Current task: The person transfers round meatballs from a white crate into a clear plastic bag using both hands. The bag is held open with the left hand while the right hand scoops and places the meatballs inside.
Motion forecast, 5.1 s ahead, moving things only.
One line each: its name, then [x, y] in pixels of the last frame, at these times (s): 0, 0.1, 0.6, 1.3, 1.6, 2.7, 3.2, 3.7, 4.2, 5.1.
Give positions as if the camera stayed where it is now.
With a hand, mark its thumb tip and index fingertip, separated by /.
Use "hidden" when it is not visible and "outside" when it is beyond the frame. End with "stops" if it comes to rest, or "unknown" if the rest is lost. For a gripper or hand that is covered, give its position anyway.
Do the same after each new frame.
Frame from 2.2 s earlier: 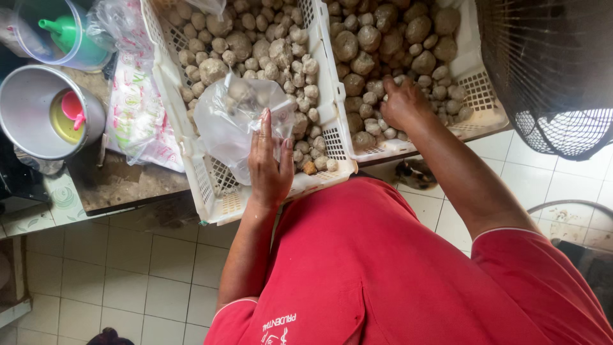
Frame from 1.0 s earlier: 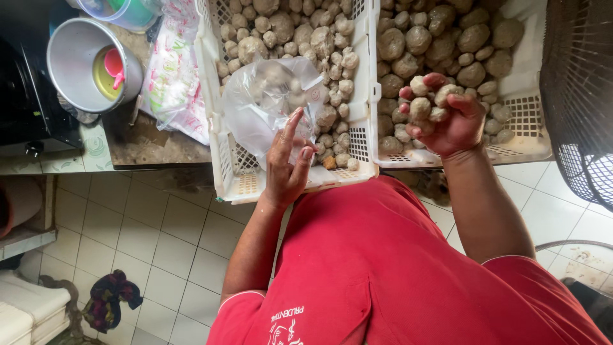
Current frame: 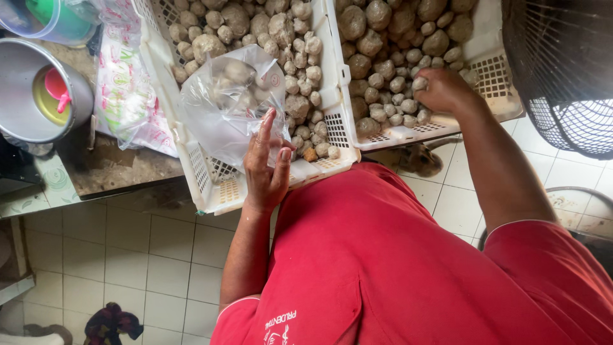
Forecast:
clear plastic bag: [233, 105] [229, 108] [218, 127] [293, 134] [286, 127] [284, 125] [288, 130] [292, 118] [285, 131] [280, 130]
handful of meatballs: [426, 86] [431, 80] [287, 134] [295, 126] hidden hidden hidden hidden hidden hidden
handful of meatballs: hidden hidden hidden hidden hidden [417, 75] [441, 65] [307, 145] [281, 123] hidden
left hand: [289, 146]/[269, 111] [288, 149]/[268, 114] [272, 216]/[271, 160] [283, 205]/[265, 145] [278, 193]/[261, 145] [271, 190]/[256, 140] [273, 189]/[260, 141] [277, 203]/[270, 138] [260, 199]/[249, 142] [259, 197]/[250, 140]
right hand: [421, 97]/[422, 77] [417, 82]/[415, 76] [291, 141]/[267, 139] [325, 137]/[317, 119] [422, 82]/[427, 66] [413, 84]/[409, 70] [479, 48]/[451, 37] [313, 118]/[288, 133] [415, 80]/[421, 62] [414, 98]/[418, 66]

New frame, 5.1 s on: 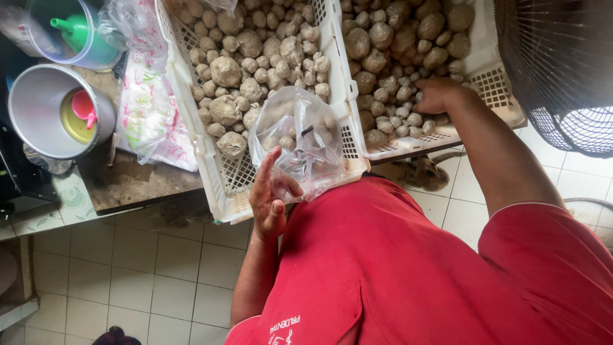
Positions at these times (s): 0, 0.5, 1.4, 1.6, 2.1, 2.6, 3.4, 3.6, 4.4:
clear plastic bag: [297, 142] [299, 139] [298, 128] [305, 132] [302, 137] [296, 131] [298, 130] [299, 129] [300, 135]
handful of meatballs: [423, 97] [441, 81] [314, 150] [297, 133] hidden hidden hidden hidden hidden
handful of meatballs: hidden hidden hidden hidden hidden [420, 94] [435, 96] [420, 99] [388, 111]
left hand: [279, 206]/[268, 153] [280, 201]/[267, 151] [294, 217]/[278, 148] [289, 216]/[277, 151] [278, 205]/[266, 150] stops
right hand: [415, 111]/[418, 81] [441, 75]/[433, 69] [324, 121]/[296, 130] [311, 133]/[309, 103] [403, 80]/[415, 61] [406, 95]/[406, 90] [430, 109]/[427, 101] [420, 108]/[422, 98] [418, 88]/[378, 87]

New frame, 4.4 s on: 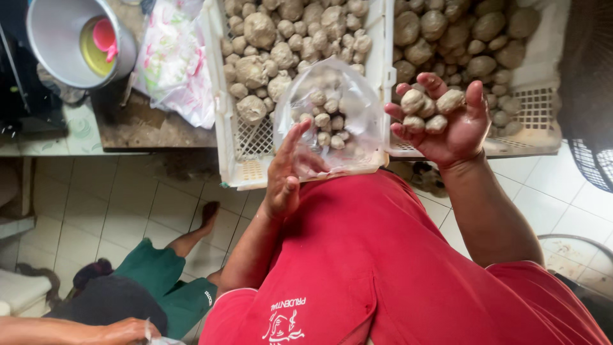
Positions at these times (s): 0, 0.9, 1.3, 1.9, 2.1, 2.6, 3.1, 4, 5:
clear plastic bag: [330, 117] [330, 121] [333, 121] [333, 119] [338, 113] [333, 116] [319, 112] [337, 118] [339, 113]
handful of meatballs: hidden hidden hidden [474, 108] [464, 102] [498, 84] [347, 141] hidden hidden
left hand: [293, 183]/[294, 124] [297, 186]/[265, 127] [297, 185]/[270, 126] [302, 177]/[278, 122] [299, 171]/[277, 118] [295, 172]/[279, 118] [307, 186]/[290, 119] [291, 189]/[281, 119] [291, 185]/[282, 118]
right hand: [467, 91]/[424, 82] [464, 100]/[481, 78] [477, 115]/[510, 84] [465, 117]/[473, 91] [453, 116]/[456, 99] [551, 64]/[513, 51] [353, 118]/[325, 117] [473, 105]/[506, 71] [468, 91]/[467, 83]

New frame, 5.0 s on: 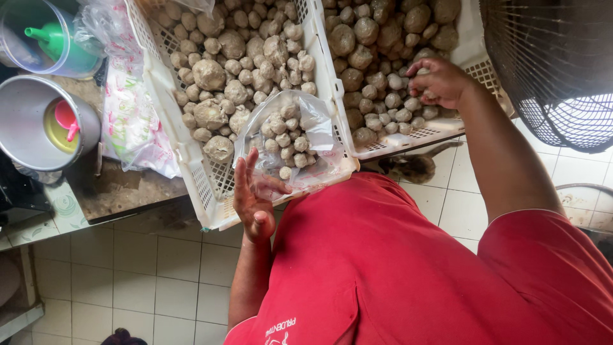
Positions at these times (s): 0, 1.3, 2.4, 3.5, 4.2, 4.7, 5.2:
handful of meatballs: [423, 80] [432, 78] [293, 153] hidden hidden hidden hidden
handful of meatballs: hidden hidden hidden hidden [421, 74] [363, 94] [377, 91]
right hand: [413, 85]/[410, 77] [465, 61]/[441, 56] [319, 143]/[312, 141] [405, 102]/[402, 75] [434, 54]/[420, 54] [361, 99]/[363, 87] [363, 98]/[367, 86]

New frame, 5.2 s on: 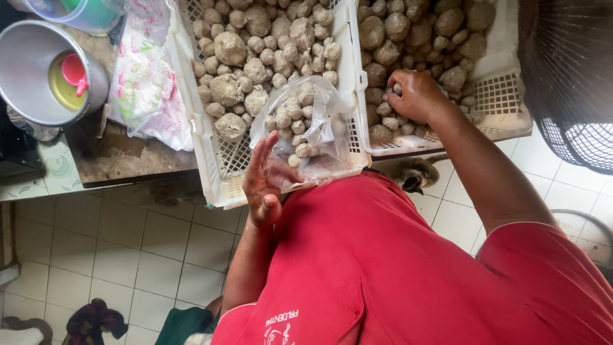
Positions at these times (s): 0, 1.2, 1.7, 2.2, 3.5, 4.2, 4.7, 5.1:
clear plastic bag: [301, 129] [299, 128] [291, 135] [287, 138] [295, 126] [293, 131] stops
handful of meatballs: [397, 91] [390, 97] [379, 89] [302, 134] hidden hidden hidden hidden
handful of meatballs: hidden hidden hidden hidden hidden [428, 95] [446, 83] [405, 92]
left hand: [269, 203]/[259, 140] [266, 201]/[255, 140] [267, 202]/[256, 140] [256, 217]/[260, 137] [262, 209]/[244, 147] [259, 212]/[243, 148] stops
right hand: [383, 97]/[388, 85] [378, 108]/[379, 92] [367, 94]/[373, 81] [306, 113]/[291, 121] [415, 105]/[427, 83] [419, 98]/[420, 85] [463, 60]/[440, 65] [402, 98]/[402, 75]

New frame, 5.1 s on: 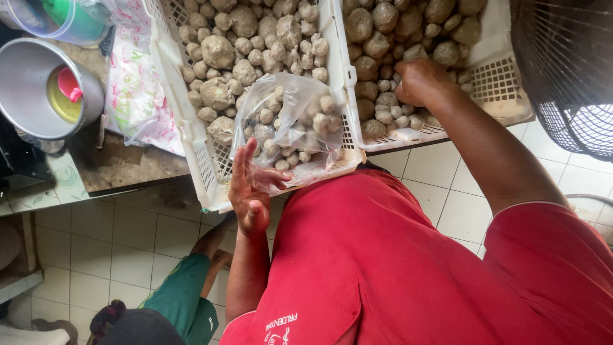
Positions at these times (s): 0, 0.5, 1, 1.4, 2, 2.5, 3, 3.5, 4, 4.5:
clear plastic bag: [289, 128] [277, 131] [261, 126] [271, 131] [284, 124] [281, 131] [273, 137] [281, 130] stops
handful of meatballs: [404, 84] [420, 75] [281, 140] hidden hidden hidden hidden hidden hidden hidden
handful of meatballs: hidden hidden hidden hidden hidden hidden [403, 75] [415, 73] [395, 87] [433, 73]
left hand: [253, 208]/[238, 145] [254, 208]/[238, 146] [247, 214]/[239, 145] [239, 217]/[231, 149] [242, 213]/[234, 146] [241, 216]/[232, 151] [237, 216]/[228, 151] [241, 214]/[232, 149] [245, 211]/[236, 147] [246, 213]/[239, 148]
right hand: [401, 90]/[400, 67] [408, 60]/[403, 60] [286, 106]/[255, 118] [324, 124]/[320, 117] [403, 92]/[413, 53] [398, 92]/[406, 65] [400, 89]/[402, 81] [444, 41]/[414, 45] [424, 69]/[400, 58] [430, 56]/[434, 53]

